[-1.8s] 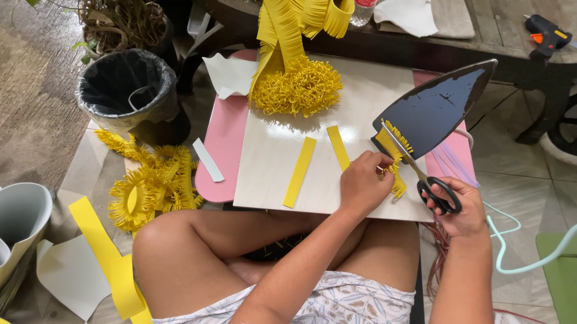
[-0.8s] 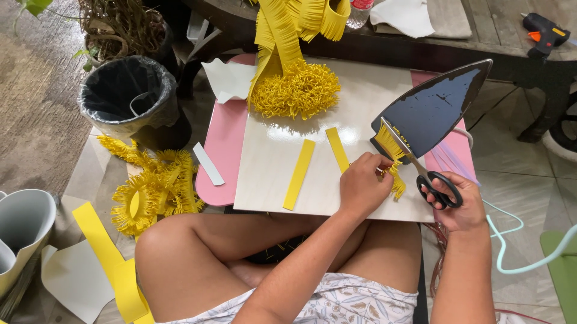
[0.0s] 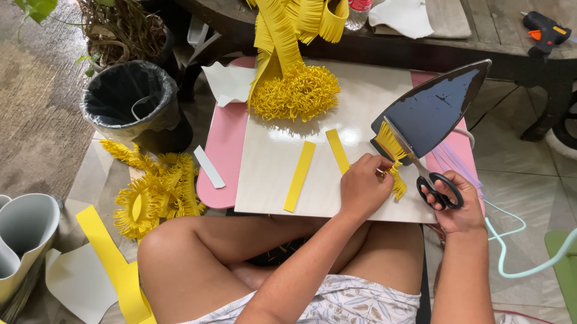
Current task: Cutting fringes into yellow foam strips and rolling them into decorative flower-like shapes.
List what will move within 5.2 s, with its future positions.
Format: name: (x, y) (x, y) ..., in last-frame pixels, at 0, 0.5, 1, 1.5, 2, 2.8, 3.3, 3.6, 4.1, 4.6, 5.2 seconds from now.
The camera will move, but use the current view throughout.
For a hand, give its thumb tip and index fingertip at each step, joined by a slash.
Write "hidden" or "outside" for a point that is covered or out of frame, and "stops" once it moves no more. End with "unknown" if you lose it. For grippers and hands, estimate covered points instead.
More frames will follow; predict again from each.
black-handled scissors: (418, 164) (419, 163) (417, 171) (425, 189) (330, 189) stops
curly fringed yellow foam strip: (394, 157) (395, 158) (394, 158) (384, 154) (323, 190) (314, 232) (300, 249) (301, 240) (310, 234) (319, 238) (316, 244)
left hand: (387, 174)/(391, 170) (387, 174)/(391, 169) (389, 175)/(390, 167) (374, 173)/(378, 166) (312, 226)/(317, 229) (274, 240)/(284, 251) (282, 229)/(283, 245) (280, 227)/(291, 237) (305, 212)/(298, 232) (309, 213)/(303, 229) (303, 224)/(304, 234)
right hand: (436, 182)/(444, 187) (435, 182)/(445, 189) (424, 185)/(433, 192) (421, 199)/(431, 201) (344, 189)/(351, 180) (311, 199)/(314, 202) (308, 205)/(303, 227) (307, 200)/(308, 225) (326, 207)/(320, 238) (338, 189)/(326, 230) (323, 195)/(311, 217)

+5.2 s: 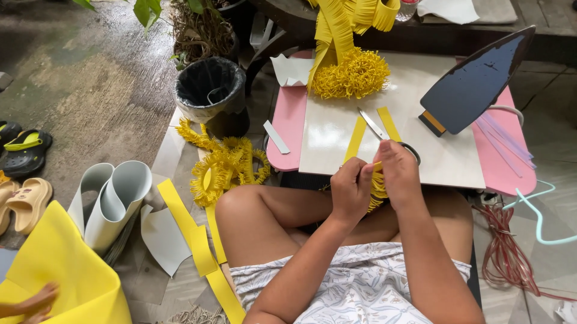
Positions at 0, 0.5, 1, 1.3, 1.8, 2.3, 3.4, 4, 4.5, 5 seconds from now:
curly fringed yellow foam strip: (378, 184) (378, 179) (378, 178) (387, 169) (378, 166) (397, 169) (405, 170) (375, 184) (363, 166) (365, 190)
left hand: (369, 164)/(367, 178) (378, 165)/(366, 183) (359, 159)/(359, 177) (369, 160)/(364, 176) (372, 161)/(363, 177) (377, 162)/(373, 177) (383, 170)/(379, 189) (352, 159)/(359, 176) (355, 164)/(360, 182) (351, 157)/(363, 181)
right hand: (386, 142)/(372, 166) (393, 151)/(381, 185) (436, 143)/(403, 151) (373, 159)/(374, 169) (385, 157)/(380, 176) (390, 159)/(392, 158) (392, 159)/(397, 178) (444, 150)/(413, 155) (371, 153)/(375, 169) (366, 157)/(374, 178)

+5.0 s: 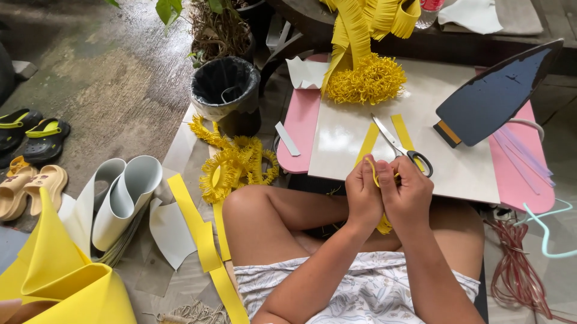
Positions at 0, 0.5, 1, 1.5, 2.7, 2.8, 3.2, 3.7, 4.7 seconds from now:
curly fringed yellow foam strip: (379, 193) (384, 201) (386, 230) (394, 214) (406, 181) (392, 175) (403, 168) (403, 179) (405, 185)
left hand: (365, 158)/(377, 184) (359, 154)/(377, 176) (366, 153)/(384, 176) (376, 160)/(393, 187) (396, 173)/(399, 185) (378, 166)/(385, 177) (392, 174)/(391, 182) (394, 180)/(389, 185) (389, 178)/(388, 184)
right hand: (381, 159)/(388, 182) (394, 157)/(398, 182) (384, 166)/(390, 187) (399, 158)/(401, 181) (464, 159)/(425, 167) (455, 159)/(411, 162) (401, 164)/(406, 183) (431, 178)/(419, 177) (433, 184)/(410, 177)

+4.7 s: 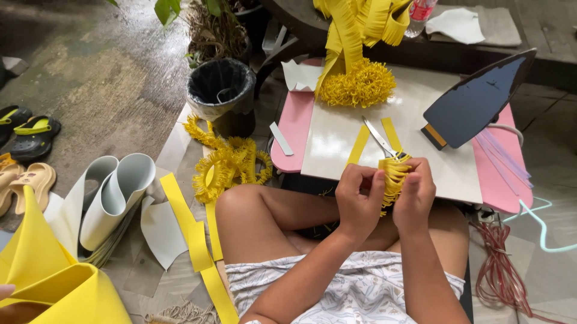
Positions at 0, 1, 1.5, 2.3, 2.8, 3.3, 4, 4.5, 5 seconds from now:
curly fringed yellow foam strip: (393, 178) (365, 193) (347, 185) (383, 181) (370, 186) (388, 180) (389, 181) (382, 173) (370, 171)
left hand: (379, 171)/(377, 178) (351, 162)/(356, 164) (333, 171)/(335, 168) (395, 192)/(390, 174) (383, 190)/(382, 184) (386, 181)/(381, 180) (397, 186)/(390, 179) (401, 184)/(396, 181) (380, 173)/(380, 173)
right hand: (420, 176)/(398, 173) (411, 166)/(388, 165) (340, 222)/(355, 182) (400, 195)/(406, 186) (388, 201)/(393, 192) (385, 196)/(400, 179) (396, 186)/(404, 182) (398, 187)/(415, 172) (397, 189)/(408, 175)

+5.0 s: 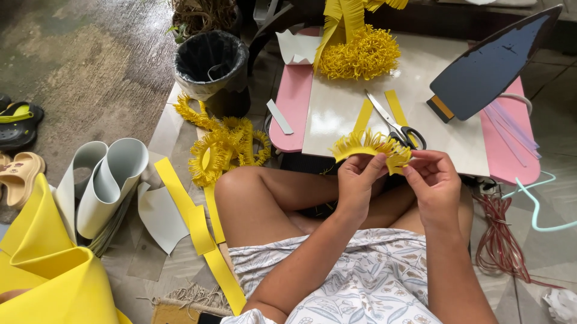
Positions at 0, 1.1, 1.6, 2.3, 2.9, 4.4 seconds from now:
curly fringed yellow foam strip: (375, 148) (400, 179) (392, 179) (384, 193) (377, 203) (369, 189)
left hand: (386, 150)/(385, 150) (397, 164)/(392, 170) (386, 159)/(380, 171) (369, 172)/(363, 184) (375, 162)/(369, 184) (360, 181)/(364, 181)
right hand: (403, 166)/(415, 151) (413, 144)/(395, 143) (412, 142)/(402, 165) (371, 166)/(372, 185) (384, 174)/(391, 197) (376, 159)/(385, 178)

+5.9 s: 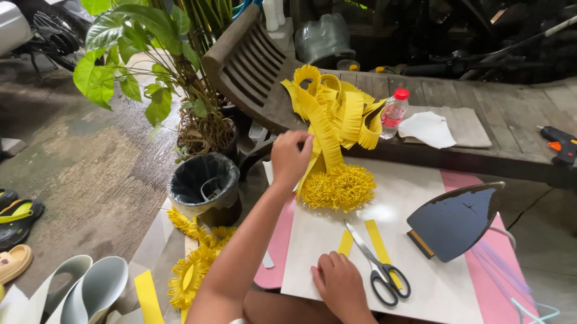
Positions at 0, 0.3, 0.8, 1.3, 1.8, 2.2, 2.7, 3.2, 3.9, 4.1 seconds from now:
black-handled scissors: (375, 264) (375, 264) (375, 264) (375, 264) (375, 264) (373, 262) (393, 290) (466, 319) (467, 279) (467, 275)
flat fringed yellow foam strip: hidden hidden (328, 91) (321, 69) (322, 164) (278, 265) outside (372, 267) (423, 240) (425, 238)
left hand: (311, 137)/(311, 139) (333, 105)/(327, 108) (333, 87)/(331, 89) (295, 69)/(295, 74) (311, 159)/(308, 160) (274, 267)/(272, 258) outside (376, 274)/(371, 277) (421, 250)/(408, 238) (417, 245)/(410, 241)
right hand: (314, 269)/(323, 272) (315, 269)/(325, 272) (314, 269)/(325, 272) (315, 271)/(325, 274) (332, 282)/(332, 280) (384, 287)/(387, 275) (406, 310)/(397, 290) outside (483, 311)/(487, 301) (487, 303)/(490, 297)

